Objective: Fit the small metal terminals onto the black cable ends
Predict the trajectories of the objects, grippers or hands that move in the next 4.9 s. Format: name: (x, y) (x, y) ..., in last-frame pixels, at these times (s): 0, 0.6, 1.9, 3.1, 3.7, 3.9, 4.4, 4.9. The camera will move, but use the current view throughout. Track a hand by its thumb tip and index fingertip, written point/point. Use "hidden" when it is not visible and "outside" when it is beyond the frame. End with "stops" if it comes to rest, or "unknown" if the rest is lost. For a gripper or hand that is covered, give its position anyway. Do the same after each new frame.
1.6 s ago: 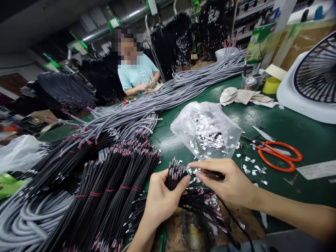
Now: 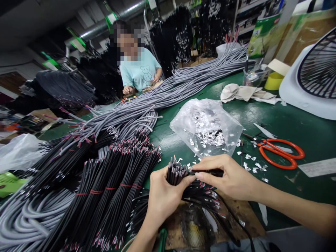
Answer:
small dark thread snips: (211, 172) (210, 166) (208, 168) (210, 174) (211, 171) (216, 163) (212, 172) (208, 161)
left hand: (193, 174)/(186, 182) (196, 182)/(192, 188) (186, 170)/(184, 179) (190, 175)/(188, 178) (199, 185)/(192, 189) (194, 177)/(189, 182) (196, 179)/(193, 190) (199, 180)/(194, 178)
right hand: (197, 174)/(187, 171) (196, 171)/(201, 177) (196, 171)/(188, 157) (196, 173)/(186, 173) (195, 176)/(202, 182) (197, 168)/(200, 174) (196, 175)/(197, 178) (192, 171)/(199, 177)

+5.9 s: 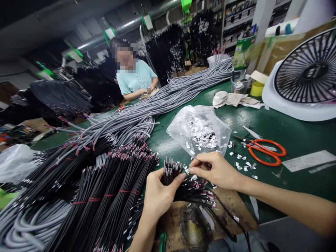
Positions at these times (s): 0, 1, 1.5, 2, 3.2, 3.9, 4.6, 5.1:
bundle of black cables: (170, 174) (171, 180) (178, 184) (172, 177) (169, 177) (170, 179) (171, 178) (177, 182)
small dark thread snips: (204, 166) (206, 173) (207, 167) (204, 168) (209, 174) (205, 172) stops
left hand: (184, 174)/(182, 180) (187, 176)/(184, 181) (194, 183)/(193, 194) (189, 176)/(184, 183) (183, 173)/(181, 186) (188, 176)/(182, 180) (188, 176)/(183, 181) (196, 185)/(193, 186)
right hand: (190, 168)/(192, 173) (194, 171)/(185, 172) (191, 171)/(196, 174) (190, 168)/(198, 177) (196, 175)/(187, 175) (194, 171)/(185, 170) (194, 172)/(187, 171) (191, 174)/(195, 177)

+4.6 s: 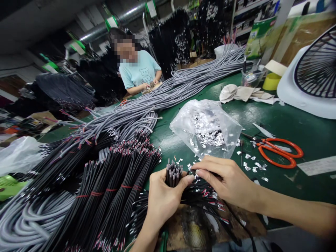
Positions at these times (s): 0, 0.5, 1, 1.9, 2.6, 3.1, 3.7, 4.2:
bundle of black cables: (173, 177) (180, 181) (183, 176) (182, 176) (177, 176) (175, 177) stops
small dark thread snips: (212, 174) (213, 172) (204, 170) (219, 142) (210, 169) (215, 172) (207, 172) (211, 174)
left hand: (192, 175)/(186, 180) (201, 186)/(197, 186) (201, 182)/(194, 189) (198, 178)/(195, 183) (190, 174)/(185, 185) (189, 174)/(186, 178) (190, 174)/(184, 178) (191, 177)/(186, 185)
right hand: (199, 172)/(192, 171) (195, 174)/(200, 178) (205, 166)/(203, 168) (221, 147)/(214, 148) (207, 171)/(197, 171) (201, 172)/(189, 168) (197, 173)/(188, 166) (198, 172)/(188, 171)

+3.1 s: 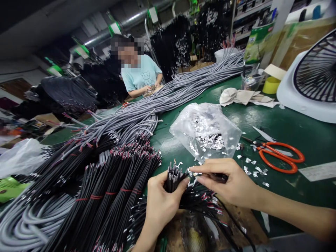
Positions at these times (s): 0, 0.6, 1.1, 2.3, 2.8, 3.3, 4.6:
bundle of black cables: (174, 181) (173, 182) (172, 181) (183, 181) (172, 181) (172, 182) (181, 179)
small dark thread snips: (214, 177) (206, 177) (210, 179) (212, 173) (209, 175) (210, 178) (208, 175)
left hand: (188, 178)/(185, 183) (189, 179)/(183, 182) (190, 181)/(185, 189) (196, 180)/(191, 191) (189, 179)/(186, 182) (190, 180)/(185, 182) (195, 180)/(192, 187)
right hand: (200, 177)/(188, 172) (196, 178)/(187, 171) (197, 177)/(187, 175) (197, 170)/(195, 169) (196, 174)/(187, 166) (196, 176)/(186, 173) (195, 174)/(192, 169)

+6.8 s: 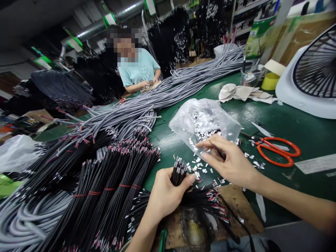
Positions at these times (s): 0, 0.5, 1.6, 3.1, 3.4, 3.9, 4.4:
small dark thread snips: (217, 151) (210, 171) (209, 170) (215, 164) (211, 164) (211, 163) (207, 162)
left hand: (194, 175)/(187, 188) (197, 184)/(196, 183) (191, 176)/(182, 181) (197, 179)/(192, 184) (201, 184)/(194, 190) (191, 171)/(185, 179) (201, 182)/(193, 185)
right hand: (203, 152)/(198, 148) (192, 178)/(194, 179) (195, 171)/(188, 171) (197, 166)/(193, 168) (194, 168)/(199, 174) (195, 165)/(199, 172) (191, 174)/(200, 180)

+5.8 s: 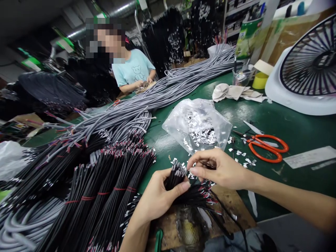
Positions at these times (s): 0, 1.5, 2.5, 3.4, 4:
bundle of black cables: (175, 178) (178, 184) (167, 176) (167, 176) (171, 182)
small dark thread snips: (207, 164) (207, 167) (206, 171) (202, 171) (205, 167)
left hand: (191, 183)/(190, 183) (192, 191)/(189, 192) (185, 179)/(175, 184) (185, 175)/(180, 179) (188, 184)/(187, 197)
right hand: (191, 172)/(188, 172) (190, 175)/(186, 177) (192, 172)/(180, 167) (189, 172)/(179, 169) (188, 175)/(186, 173)

